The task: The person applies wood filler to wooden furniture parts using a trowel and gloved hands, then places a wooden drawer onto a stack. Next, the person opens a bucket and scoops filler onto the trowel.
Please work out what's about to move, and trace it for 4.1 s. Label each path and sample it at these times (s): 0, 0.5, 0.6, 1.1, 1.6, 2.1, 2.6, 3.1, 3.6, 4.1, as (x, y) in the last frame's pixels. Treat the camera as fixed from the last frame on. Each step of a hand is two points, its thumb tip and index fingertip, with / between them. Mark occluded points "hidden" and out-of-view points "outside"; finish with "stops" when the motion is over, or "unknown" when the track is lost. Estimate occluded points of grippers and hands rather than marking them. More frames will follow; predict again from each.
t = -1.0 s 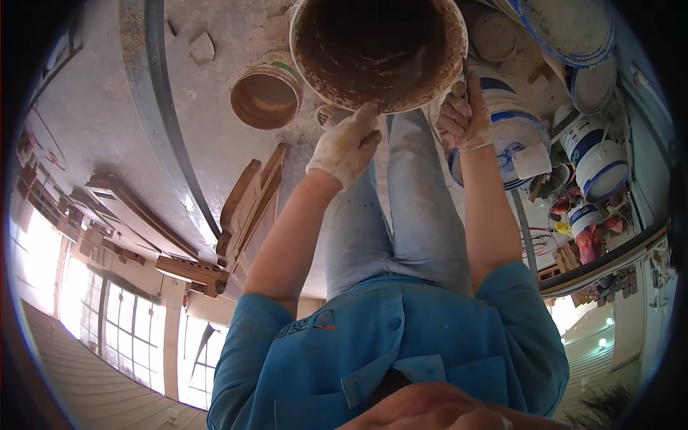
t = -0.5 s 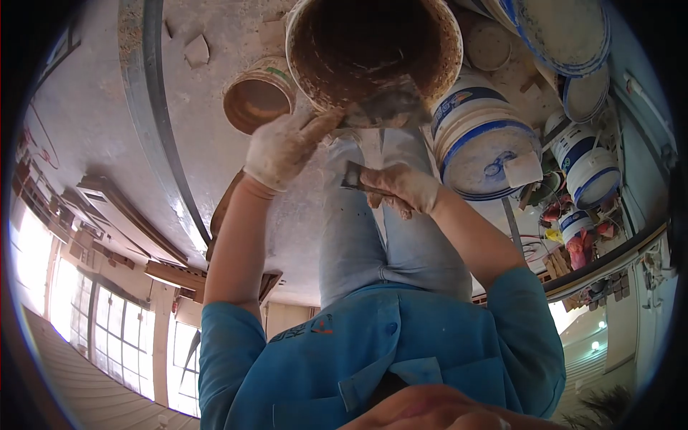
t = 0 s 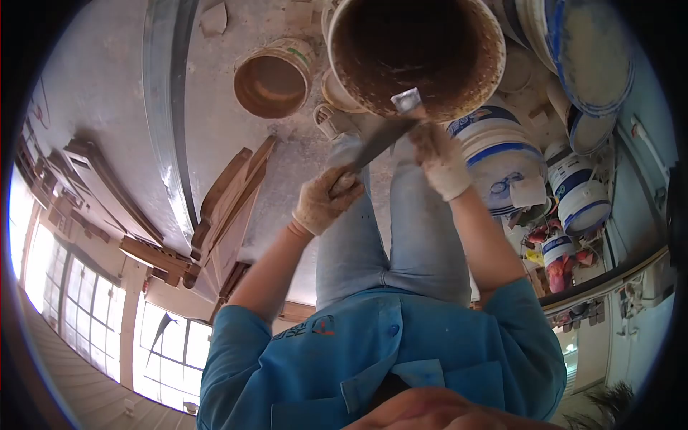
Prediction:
wide triangular trowel: (378, 143) (275, 178) (292, 182) (304, 180) (288, 188) (262, 164) (301, 125) (329, 153) (329, 144) (324, 143)
small metal scraper: (409, 104) (312, 204) (320, 214) (321, 210) (310, 217) (298, 186) (413, 56) hidden hidden hidden
round yellow-rimmed bucket lid: (340, 95) (340, 95) (340, 95) (349, 94) (265, 96) (271, 84) stops
left hand: (353, 192)/(353, 171) (302, 202)/(306, 202) (310, 210)/(313, 210) (315, 208)/(314, 204) (305, 218)/(303, 210) (288, 193)/(289, 190) (327, 168)/(331, 170) (343, 189)/(343, 189) (345, 180)/(346, 181) (343, 178)/(343, 180)
right hand: (412, 144)/(405, 136) (342, 135)/(343, 135) (359, 105)/(365, 96) (360, 84)/(369, 69) (286, 87)/(292, 69) (310, 142)/(302, 123) (417, 73)/(412, 74) (437, 33)/(442, 31) (387, 21)/(387, 6) (431, 31)/(435, 26)

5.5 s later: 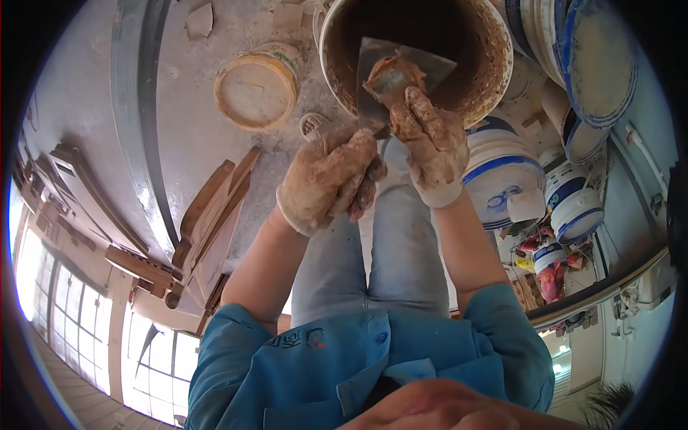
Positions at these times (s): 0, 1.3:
wide triangular trowel: (396, 81) (290, 103)
left hand: (369, 149)/(384, 145) (300, 144)/(309, 137)
right hand: (408, 134)/(406, 112) (383, 21)/(386, 16)

